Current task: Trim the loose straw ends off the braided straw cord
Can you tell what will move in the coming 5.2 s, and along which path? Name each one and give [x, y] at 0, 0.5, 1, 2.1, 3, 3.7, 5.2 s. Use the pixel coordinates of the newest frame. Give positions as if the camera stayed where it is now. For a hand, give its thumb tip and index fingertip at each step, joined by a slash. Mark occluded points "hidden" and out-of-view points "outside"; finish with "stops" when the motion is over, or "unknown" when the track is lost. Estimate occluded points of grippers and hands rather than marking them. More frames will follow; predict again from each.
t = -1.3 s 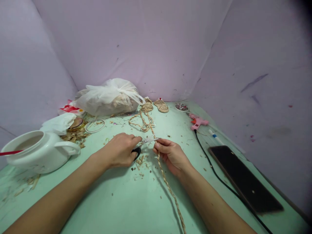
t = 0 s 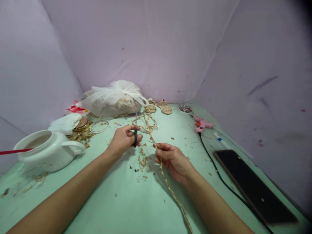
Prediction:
black-handled scissors: [136, 130] [145, 137] [160, 150] [143, 132] [151, 143] [150, 144] [131, 128]
braided straw cord: [156, 148] [149, 153] [161, 153] [159, 146] [164, 143] [163, 144] [144, 153]
left hand: [143, 135]/[140, 130] [151, 149]/[149, 138] [163, 165]/[157, 153] [147, 142]/[145, 135] [145, 152]/[147, 142] [142, 153]/[147, 142] [140, 133]/[135, 126]
right hand: [155, 152]/[157, 146] [150, 154]/[150, 149] [158, 145]/[160, 141] [157, 146]/[156, 143] [161, 143]/[161, 139] [160, 146]/[158, 146] [144, 156]/[142, 158]

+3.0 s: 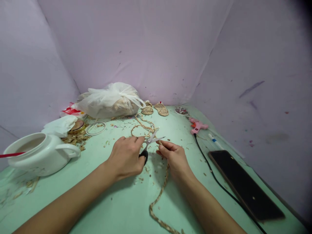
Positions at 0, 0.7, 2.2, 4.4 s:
black-handled scissors: [147, 145] [147, 146] [127, 130] [164, 142]
braided straw cord: [160, 145] [159, 146] [140, 155] [145, 134]
left hand: [141, 154]/[143, 144] [138, 155]/[143, 144] [137, 135]/[131, 128] [157, 161]/[158, 154]
right hand: [158, 145]/[157, 141] [156, 148]/[154, 147] [140, 158]/[139, 160] [152, 147]/[150, 147]

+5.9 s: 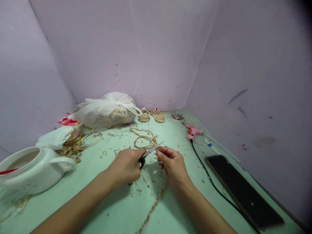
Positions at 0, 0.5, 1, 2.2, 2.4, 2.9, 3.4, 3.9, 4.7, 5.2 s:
black-handled scissors: [146, 154] [138, 143] [144, 154] [140, 150] [143, 156] [145, 155] [145, 156] [139, 147] [146, 154] [146, 156]
left hand: [135, 164]/[141, 163] [140, 155]/[139, 150] [135, 164]/[142, 156] [131, 160]/[135, 160] [134, 166]/[142, 159] [135, 167]/[141, 162] [134, 168]/[141, 164] [135, 156]/[139, 154] [137, 166]/[143, 156] [135, 168]/[143, 162]
right hand: [155, 152]/[156, 150] [153, 152]/[151, 151] [158, 152]/[156, 153] [156, 151]/[155, 149] [156, 149]/[156, 151] [156, 153]/[155, 155] [155, 152]/[156, 157] [157, 157]/[155, 153] [157, 152]/[159, 155] [155, 153]/[157, 157]

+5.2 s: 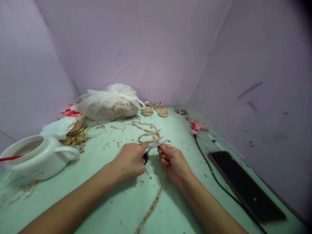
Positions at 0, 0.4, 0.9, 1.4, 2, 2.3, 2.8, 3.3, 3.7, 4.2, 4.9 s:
black-handled scissors: [149, 149] [144, 137] [125, 124] [107, 139] [107, 139] [107, 139] [107, 139] [107, 139] [107, 139] [107, 139] [110, 136]
braided straw cord: [159, 145] [161, 144] [161, 144] [157, 146] [136, 155] [134, 163] [133, 159] [140, 162] [142, 159] [142, 154] [149, 149]
left hand: [138, 160]/[145, 154] [144, 149]/[147, 143] [125, 136]/[124, 133] [135, 141]/[132, 146] [131, 126]/[130, 130] [132, 134]/[131, 137] [133, 127]/[133, 130] [147, 134]/[144, 139] [152, 145]/[146, 148] [142, 129]/[139, 130] [125, 129]/[127, 125]
right hand: [159, 146]/[161, 150] [161, 144]/[159, 143] [160, 143]/[158, 143] [157, 145]/[154, 144] [135, 165]/[136, 169] [133, 175]/[134, 189] [137, 162]/[131, 173] [136, 179]/[131, 178] [136, 176]/[134, 167] [145, 167]/[142, 161] [148, 152]/[148, 154]

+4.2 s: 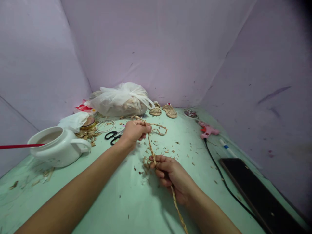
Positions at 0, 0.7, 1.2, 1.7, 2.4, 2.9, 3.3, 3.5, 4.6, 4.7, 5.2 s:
black-handled scissors: [117, 135] [120, 132] [121, 130] [119, 121] [147, 131] [149, 132] [150, 139] [153, 146] [157, 148] [158, 148] [144, 126]
braided straw cord: [152, 152] [158, 148] [158, 147] [159, 147] [164, 146] [165, 145] [165, 146] [166, 145] [165, 145] [166, 144] [168, 142]
left hand: [153, 128]/[150, 129] [135, 127]/[137, 123] [115, 138]/[117, 136] [115, 126]/[114, 124] [152, 138]/[149, 133] [149, 142]/[152, 136] [144, 148]/[148, 146] [144, 154]/[149, 151] [145, 156]/[151, 158] [147, 157]/[153, 159] [138, 135]/[141, 135]
right hand: [155, 165]/[152, 159] [157, 151]/[157, 153] [158, 152]/[157, 152] [158, 151]/[158, 153] [162, 149]/[162, 150] [164, 148]/[163, 148] [164, 148]/[163, 148] [165, 148]/[164, 147] [165, 148]/[163, 149] [165, 147]/[163, 147] [168, 146]/[167, 144]

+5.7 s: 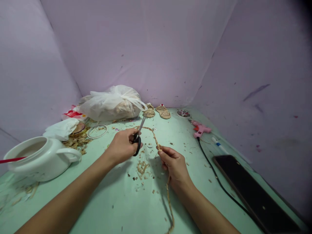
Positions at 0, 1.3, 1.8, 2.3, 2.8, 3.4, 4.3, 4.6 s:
black-handled scissors: hidden [147, 136] [151, 146] [153, 146] [152, 144] [142, 133] [140, 132] [145, 143]
braided straw cord: [158, 148] [156, 155] [168, 144] [168, 144] [164, 147] stops
right hand: [158, 151]/[157, 148] [154, 156]/[152, 153] [167, 146]/[167, 145] [166, 147]/[165, 143] [162, 150]/[161, 145] [164, 154]/[163, 147] [163, 150]/[161, 145] [163, 147]/[162, 144]

